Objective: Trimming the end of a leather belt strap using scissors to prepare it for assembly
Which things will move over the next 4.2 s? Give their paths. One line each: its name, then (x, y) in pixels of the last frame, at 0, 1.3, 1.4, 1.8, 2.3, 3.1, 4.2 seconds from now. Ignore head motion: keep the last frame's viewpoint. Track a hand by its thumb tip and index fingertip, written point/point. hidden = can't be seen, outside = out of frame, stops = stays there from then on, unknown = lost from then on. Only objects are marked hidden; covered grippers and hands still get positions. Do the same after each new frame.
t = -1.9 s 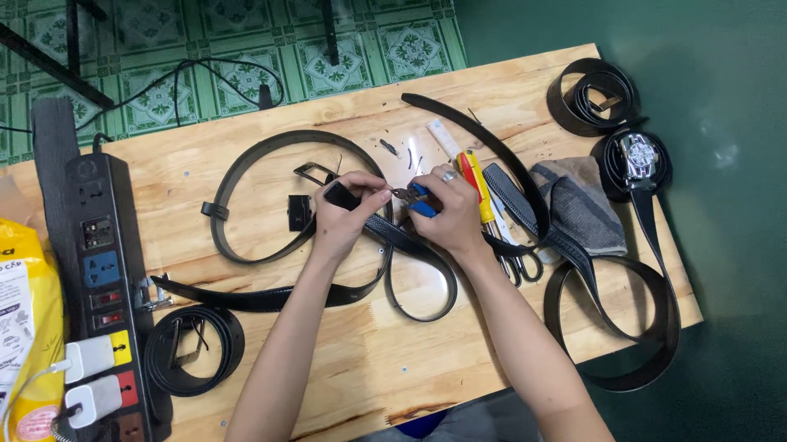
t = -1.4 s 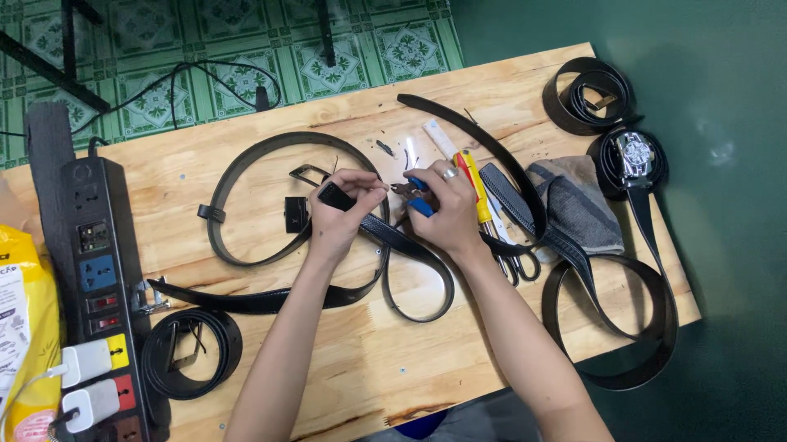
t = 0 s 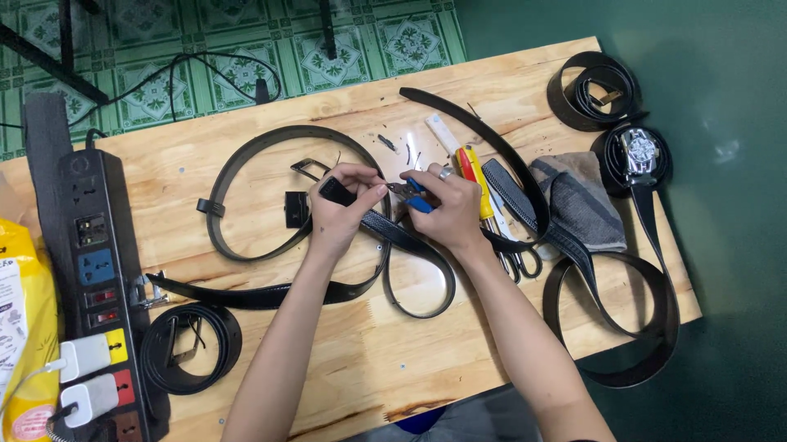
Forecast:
left hand: (388, 187)/(374, 171) (391, 185)/(373, 164) (388, 184)/(373, 165) (383, 187)/(370, 163) (385, 183)/(369, 153) stops
right hand: (409, 193)/(404, 181) (409, 192)/(408, 171) (411, 194)/(408, 174) (414, 194)/(405, 182) (408, 189)/(409, 166) stops

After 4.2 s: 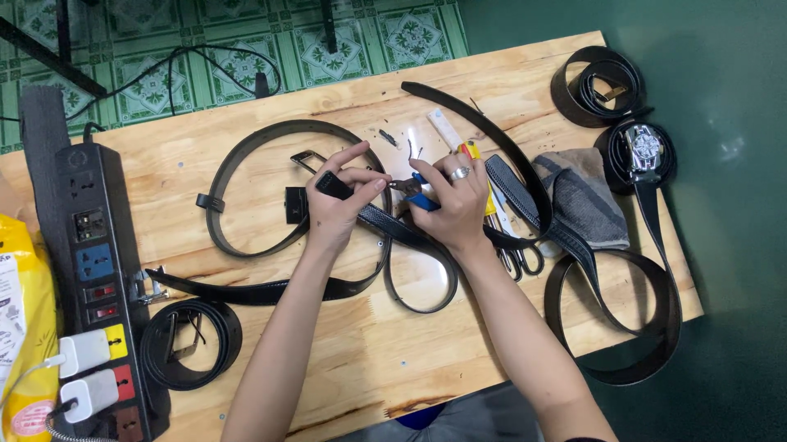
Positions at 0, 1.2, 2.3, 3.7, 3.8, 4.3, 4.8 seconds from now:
blue-handled cutting pliers: (414, 189) (417, 188) (414, 187) (428, 170) (430, 171) (419, 152) (389, 158)
left hand: (386, 181)/(367, 143) (385, 183)/(367, 145) (390, 182)/(379, 163) (376, 179)/(361, 154) (363, 184)/(345, 168) (362, 181)/(353, 170) (351, 172)/(345, 173)
right hand: (411, 183)/(412, 164) (418, 183)/(417, 165) (410, 180)/(414, 158) (423, 177)/(451, 156) (427, 179)/(451, 171) (411, 164)/(432, 158) (384, 180)/(399, 172)

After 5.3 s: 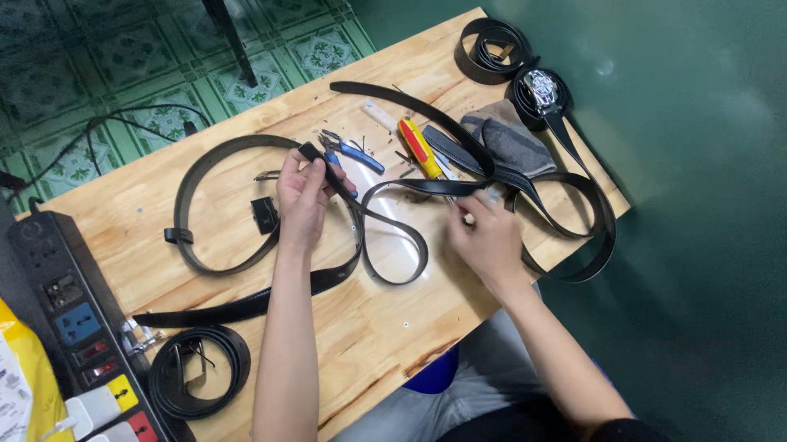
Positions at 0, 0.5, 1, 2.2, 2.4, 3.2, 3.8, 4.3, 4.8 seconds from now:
black leather belt strap: (373, 215) (367, 226) (365, 230) (348, 211) stops
black-handled scissors: (462, 204) (471, 208) (514, 197) (380, 159) (386, 152) (409, 149) (380, 190) (397, 190) (365, 163)
left hand: (321, 159)/(315, 159) (336, 162)/(329, 162) (340, 165)/(342, 148) (305, 160)/(295, 149) (303, 161)/(294, 150) (308, 161)/(297, 151) (303, 164)/(291, 147) (310, 153)/(296, 135) (307, 160)/(293, 143)
right hand: (454, 208)/(455, 211) (467, 231)/(486, 227) (526, 240)/(492, 223) (367, 185)/(362, 156) (365, 172)/(351, 159) (368, 183)/(381, 170) (341, 201)/(354, 191) (352, 198)/(374, 193) (373, 177)/(381, 157)

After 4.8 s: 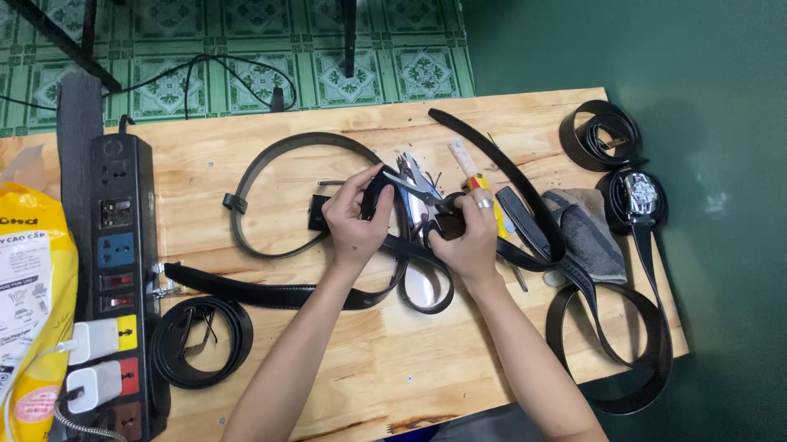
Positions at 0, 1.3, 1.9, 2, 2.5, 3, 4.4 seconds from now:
left hand: (385, 187)/(380, 168) (397, 194)/(393, 170) (395, 194)/(392, 173) (396, 194)/(392, 172) (394, 192)/(391, 171) (394, 193)/(389, 172) (402, 198)/(400, 181)

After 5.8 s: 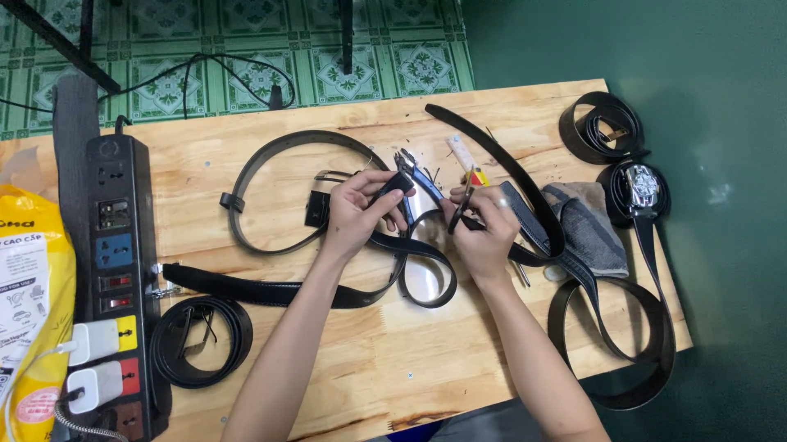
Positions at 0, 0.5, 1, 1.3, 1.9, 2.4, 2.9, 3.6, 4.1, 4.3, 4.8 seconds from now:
black-handled scissors: (464, 203) (459, 200) (466, 194) (492, 190) (457, 189) (458, 196) (498, 181) (481, 179) (448, 198) (456, 187) (436, 192)
left hand: (401, 195)/(401, 178) (400, 195)/(400, 177) (402, 195)/(401, 176) (402, 195)/(402, 176) (391, 183)/(389, 166) (391, 181)/(388, 164) (392, 182)/(388, 165) stops
right hand: (443, 195)/(454, 200) (445, 195)/(474, 194) (435, 203)/(455, 200) (445, 201)/(450, 197) (455, 213)/(465, 209) (431, 212)/(446, 192) (457, 192)/(501, 162) (441, 199)/(456, 174) (442, 202)/(450, 188) (467, 206)/(462, 177) (460, 211)/(450, 186)

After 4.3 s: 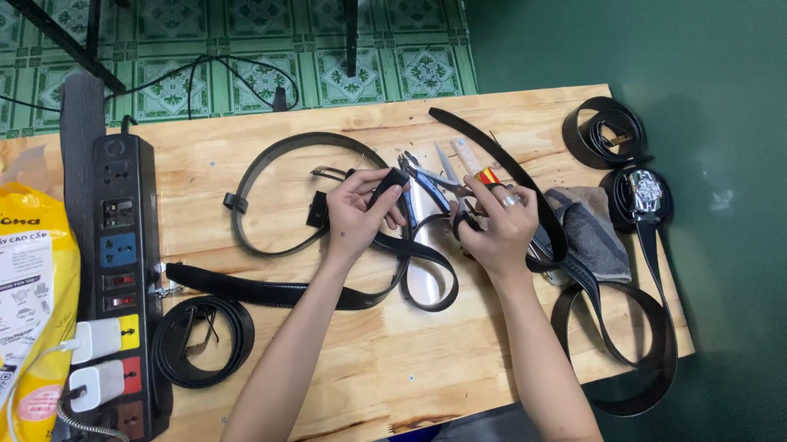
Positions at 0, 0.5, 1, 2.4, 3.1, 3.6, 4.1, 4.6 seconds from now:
black-handled scissors: (459, 190) (439, 195) stops
left hand: (397, 188)/(394, 172) (396, 190)/(393, 172) (406, 195)/(402, 178) (401, 201)/(401, 178) (407, 198)/(407, 176) (411, 203)/(414, 181) stops
right hand: (470, 209)/(465, 180) (462, 214)/(453, 189) (456, 216)/(450, 189) (460, 201)/(450, 188) (458, 210)/(451, 182) (453, 214)/(447, 184) (452, 214)/(445, 185) (453, 207)/(444, 189)

